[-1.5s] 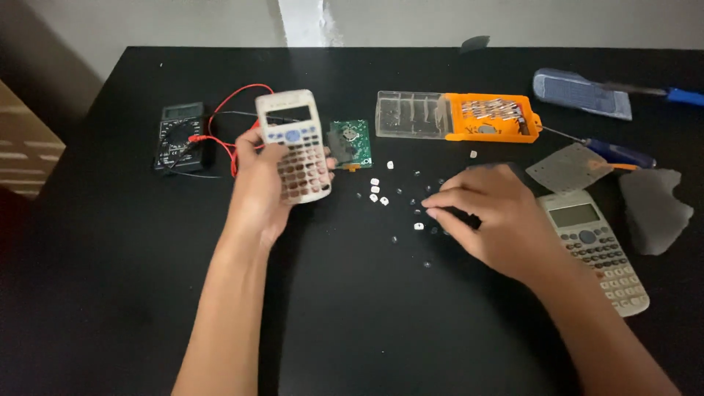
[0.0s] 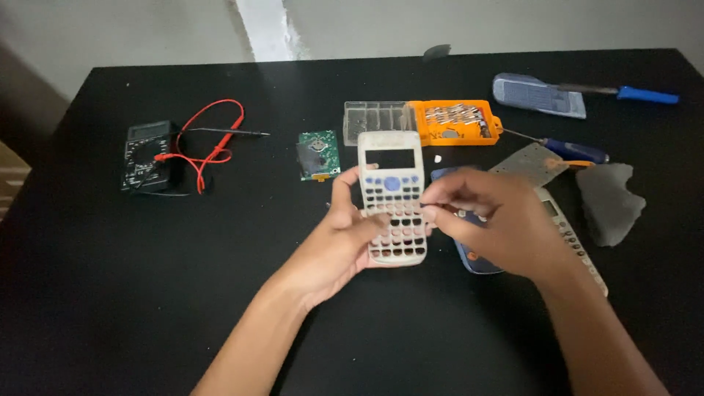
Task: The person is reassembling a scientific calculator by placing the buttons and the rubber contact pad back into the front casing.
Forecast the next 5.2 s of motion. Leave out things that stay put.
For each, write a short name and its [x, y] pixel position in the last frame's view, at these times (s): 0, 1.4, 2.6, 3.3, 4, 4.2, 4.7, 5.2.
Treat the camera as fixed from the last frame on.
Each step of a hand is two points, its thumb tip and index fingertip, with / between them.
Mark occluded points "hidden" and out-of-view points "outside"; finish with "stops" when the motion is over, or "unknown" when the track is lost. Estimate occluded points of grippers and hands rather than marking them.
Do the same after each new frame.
white calculator front casing: [393, 199] [406, 201] [316, 170] [293, 164] [282, 160] stops
small black calculator button: [424, 206] [384, 205] hidden hidden hidden hidden hidden hidden
small black calculator button: hidden hidden hidden [433, 199] [404, 235] stops
left hand: [387, 219]/[376, 170] [405, 232]/[388, 174] [319, 168]/[302, 149] [300, 166]/[273, 145] [288, 164]/[261, 138] [289, 166]/[264, 140] stops
right hand: [430, 218]/[423, 204] [412, 209]/[391, 205] [360, 252]/[340, 247] [439, 204]/[435, 198] [407, 236]/[406, 230] [408, 234]/[407, 231] [409, 236]/[406, 231] [417, 210]/[413, 205]

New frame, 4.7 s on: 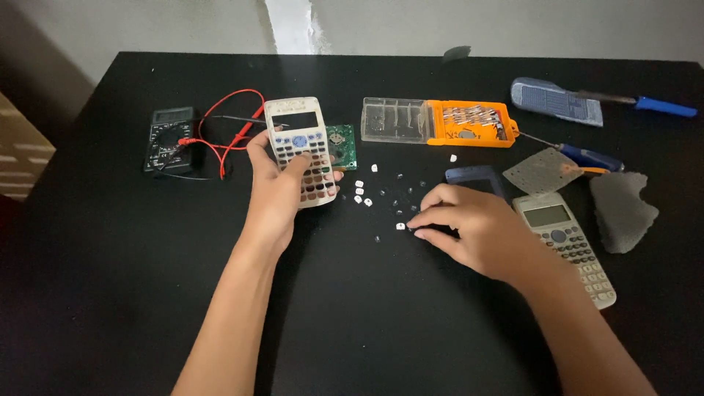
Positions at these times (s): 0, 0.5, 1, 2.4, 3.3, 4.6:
white calculator front casing: [300, 153] [303, 154] [310, 156] [270, 139] [332, 158] [399, 167]
small black calculator button: hidden hidden [425, 212] [426, 183] [397, 208] hidden
left hand: [304, 157]/[283, 130] [307, 158]/[286, 131] [314, 161]/[292, 130] [286, 156]/[245, 122] [347, 174]/[316, 137] [407, 191]/[375, 142]
right hand: [419, 231]/[417, 227] [428, 206]/[425, 201] [430, 207]/[431, 203] [433, 181]/[429, 175] [400, 218]/[403, 220] [404, 211]/[392, 218]

